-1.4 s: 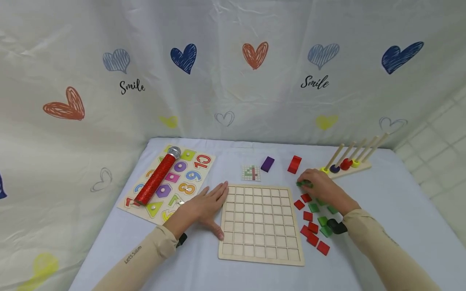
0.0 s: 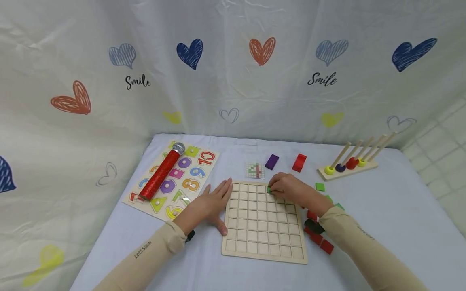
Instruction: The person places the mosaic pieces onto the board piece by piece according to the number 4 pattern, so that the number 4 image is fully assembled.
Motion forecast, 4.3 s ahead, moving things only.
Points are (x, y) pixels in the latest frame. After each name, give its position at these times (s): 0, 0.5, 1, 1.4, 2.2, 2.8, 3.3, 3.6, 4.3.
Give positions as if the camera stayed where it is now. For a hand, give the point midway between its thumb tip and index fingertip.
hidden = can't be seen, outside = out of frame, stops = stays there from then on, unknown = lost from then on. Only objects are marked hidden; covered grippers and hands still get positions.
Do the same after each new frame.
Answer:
green square mosaic tile: (318, 206) (318, 206) (318, 206) (318, 206) (318, 206) (317, 205) (310, 203) (299, 201) (273, 194)
right hand: (277, 194) (276, 193) (277, 197) (284, 193) (318, 209) (321, 211) (314, 208) (304, 206) (278, 199)

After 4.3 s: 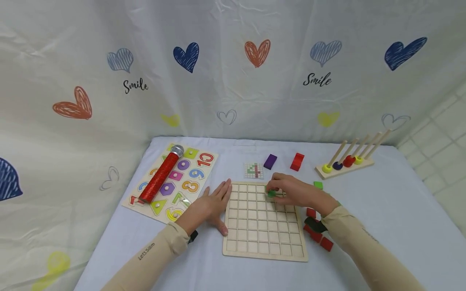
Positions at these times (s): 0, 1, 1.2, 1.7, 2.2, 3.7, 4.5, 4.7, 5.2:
green square mosaic tile: (272, 193) (261, 197) stops
bright green square mosaic tile: (318, 185) (318, 185) (318, 185) (318, 185) (318, 185) (320, 188) (303, 187) (292, 191) (274, 197)
right hand: (277, 198) (267, 202) (267, 201) (275, 198) (291, 196) (323, 192) (306, 192) (295, 196) (278, 202)

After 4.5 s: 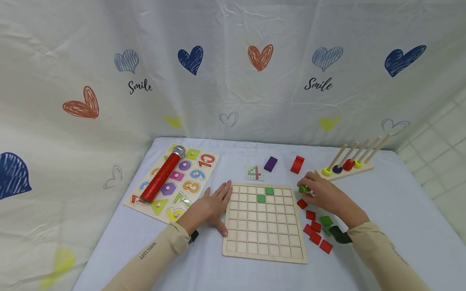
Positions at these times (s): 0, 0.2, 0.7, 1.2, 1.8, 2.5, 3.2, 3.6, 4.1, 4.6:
bright green square mosaic tile: (303, 189) (292, 193) (275, 199) (259, 204) (251, 207) stops
right hand: (306, 195) (296, 198) (278, 203) (263, 208) (256, 210) (259, 207) (276, 204) (295, 202) (321, 204) (330, 207)

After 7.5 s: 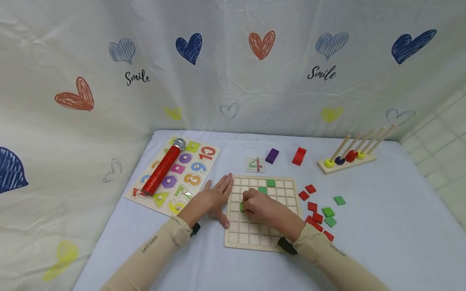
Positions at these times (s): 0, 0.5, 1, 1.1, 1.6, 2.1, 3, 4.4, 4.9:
green square mosaic tile: (339, 200) (339, 200) (339, 200) (339, 200) (339, 200) (340, 200) (341, 201) (302, 208) (274, 211)
right hand: (251, 213) (250, 213) (259, 210) (261, 210) (283, 210) (312, 205) (344, 206) (309, 213) (280, 214)

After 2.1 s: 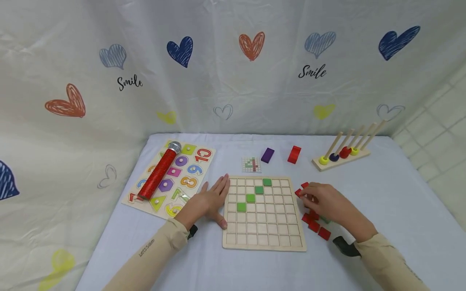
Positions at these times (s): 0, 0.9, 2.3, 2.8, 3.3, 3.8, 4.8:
green square mosaic tile: (335, 196) (335, 196) (298, 205) (270, 210) (250, 217) (240, 216) (241, 216)
right hand: (307, 201) (338, 201) (304, 209) (277, 212) (255, 221) (247, 221) (249, 216)

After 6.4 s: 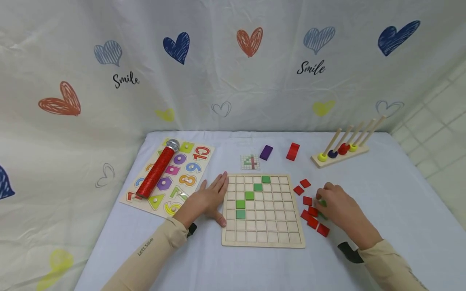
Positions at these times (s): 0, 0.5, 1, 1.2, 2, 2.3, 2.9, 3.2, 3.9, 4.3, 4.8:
bright green square mosaic tile: (323, 203) (325, 204) (309, 201) (300, 203) (257, 210) (254, 211) (250, 214) stops
right hand: (323, 206) (324, 207) (308, 207) (300, 209) (259, 218) (255, 219) (252, 220) (255, 221) (273, 216) (293, 214) (318, 213)

